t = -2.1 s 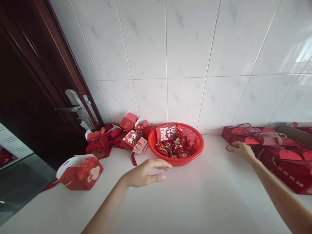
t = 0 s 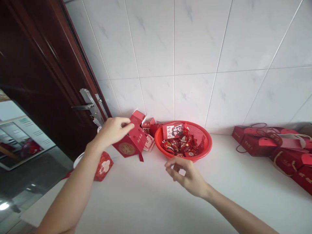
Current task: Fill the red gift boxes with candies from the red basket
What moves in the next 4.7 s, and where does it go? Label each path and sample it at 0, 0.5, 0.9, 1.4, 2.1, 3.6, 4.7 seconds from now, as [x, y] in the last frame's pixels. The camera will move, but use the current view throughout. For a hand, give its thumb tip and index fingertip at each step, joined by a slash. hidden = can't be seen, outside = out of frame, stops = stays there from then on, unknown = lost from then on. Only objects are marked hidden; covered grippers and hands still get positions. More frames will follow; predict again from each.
dark red gift box with gold emblem and cord handles: [131, 141] [174, 192] [172, 196] [172, 189] [172, 185] [177, 185] [177, 185]
left hand: [133, 125]/[127, 133] [182, 157]/[174, 169] [181, 161]/[178, 175] [179, 169]/[183, 166] [170, 165]/[170, 172] [165, 182]/[176, 164] [182, 137]/[184, 138]
right hand: [167, 172]/[166, 171] [179, 178]/[181, 177] [180, 184]/[175, 175] [190, 191]/[182, 193] [176, 178]/[179, 180] [195, 148]/[193, 148] [188, 135]/[192, 137]

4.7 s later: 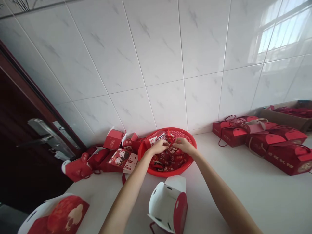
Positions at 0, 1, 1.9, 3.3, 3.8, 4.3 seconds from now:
bunch of red-wrapped candies: hidden [176, 142] [176, 139] [185, 137] stops
left hand: [168, 148]/[170, 148] [168, 143]/[172, 146] [168, 141]/[171, 137] [166, 144]/[168, 147] [162, 148]/[162, 146] [167, 147]/[166, 146]
right hand: [173, 144]/[176, 146] [174, 138]/[181, 141] [176, 139]/[180, 137] [181, 133]/[182, 133] stops

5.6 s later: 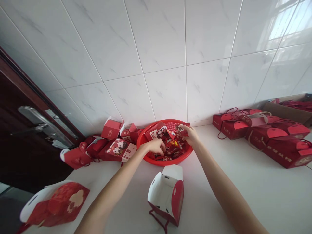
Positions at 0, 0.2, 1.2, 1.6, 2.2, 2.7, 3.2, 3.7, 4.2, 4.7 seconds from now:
bunch of red-wrapped candies: [183, 129] [183, 129] [175, 130] [175, 133] [173, 135] [176, 132] [178, 132] [177, 131] [183, 128] [183, 128]
left hand: [161, 156]/[165, 154] [161, 156]/[165, 151] [166, 135]/[168, 130] [170, 136]/[170, 134] [170, 138]/[169, 129] [166, 146]/[172, 142] [162, 162]/[164, 159] [163, 149]/[163, 152] [185, 151]/[187, 152] [159, 150]/[161, 151]
right hand: [179, 126]/[180, 126] [179, 126]/[181, 126] [175, 126]/[177, 128] [172, 134]/[174, 132] [170, 135]/[173, 134] [175, 129]/[177, 128] [175, 130]/[177, 129] [175, 129]/[177, 128] [181, 125]/[183, 124] [180, 124]/[184, 124]

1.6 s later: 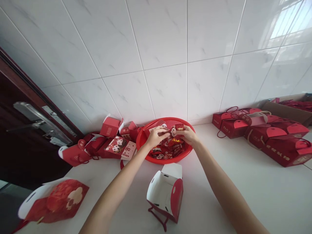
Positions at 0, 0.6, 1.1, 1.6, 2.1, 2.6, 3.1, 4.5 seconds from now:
bunch of red-wrapped candies: [175, 131] [173, 133] [176, 130] [178, 131] [176, 129] [183, 126] [183, 126] [169, 168]
small red-wrapped candy: hidden hidden hidden hidden hidden hidden [163, 145] [161, 203]
left hand: [169, 134]/[169, 133] [169, 137]/[169, 127] [166, 144]/[171, 141] [161, 160]/[163, 157] [162, 147]/[163, 150] [185, 149]/[186, 151] [158, 149]/[161, 150] [155, 182]/[156, 181]
right hand: [172, 132]/[174, 130] [170, 133]/[173, 132] [175, 128]/[177, 127] [175, 128]/[177, 127] [175, 128]/[177, 126] [181, 123]/[183, 123] [180, 123]/[184, 122] [160, 165]/[165, 164]

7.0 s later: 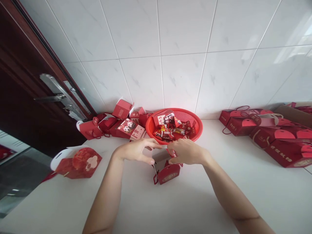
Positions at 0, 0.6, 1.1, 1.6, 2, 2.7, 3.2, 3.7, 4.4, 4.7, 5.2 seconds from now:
dark red gift box with gold emblem and cord handles: [167, 168] [164, 172] [168, 174] [169, 177] [169, 174] [186, 159] [184, 163] [213, 141] [251, 133] stops
left hand: [155, 163]/[164, 149] [163, 166]/[164, 158] [170, 165]/[168, 156] [166, 175]/[166, 170] [159, 180]/[169, 167] [160, 147]/[172, 132] [188, 165]/[188, 133] [188, 159]/[191, 141] [181, 153]/[185, 152] [180, 154]/[184, 153] [181, 157]/[185, 157]
right hand: [170, 163]/[175, 159] [168, 177]/[177, 170] [170, 170]/[180, 166] [177, 171]/[178, 165] [177, 161]/[181, 159] [190, 145]/[190, 144] [185, 149]/[185, 150] [230, 118]/[234, 121] [257, 125]/[258, 125] [254, 128]/[264, 127] [249, 135]/[259, 129]

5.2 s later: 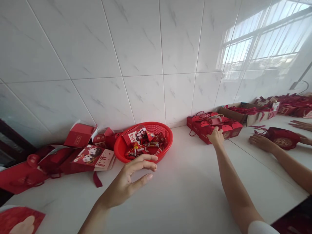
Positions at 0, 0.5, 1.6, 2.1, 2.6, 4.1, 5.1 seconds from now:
small light red gift box with white characters: [80, 135] [80, 135] [77, 137] [84, 137] [78, 134] [149, 188] [151, 186]
left hand: [151, 174]/[156, 173] [139, 163]/[143, 154] [73, 145]/[68, 139] [88, 126]/[85, 127] [71, 129]/[74, 128] [140, 193]/[147, 174] [134, 151]/[141, 149]
right hand: [208, 135]/[212, 129] [201, 126]/[208, 121] [151, 167]/[150, 162] [150, 166]/[151, 163] unknown

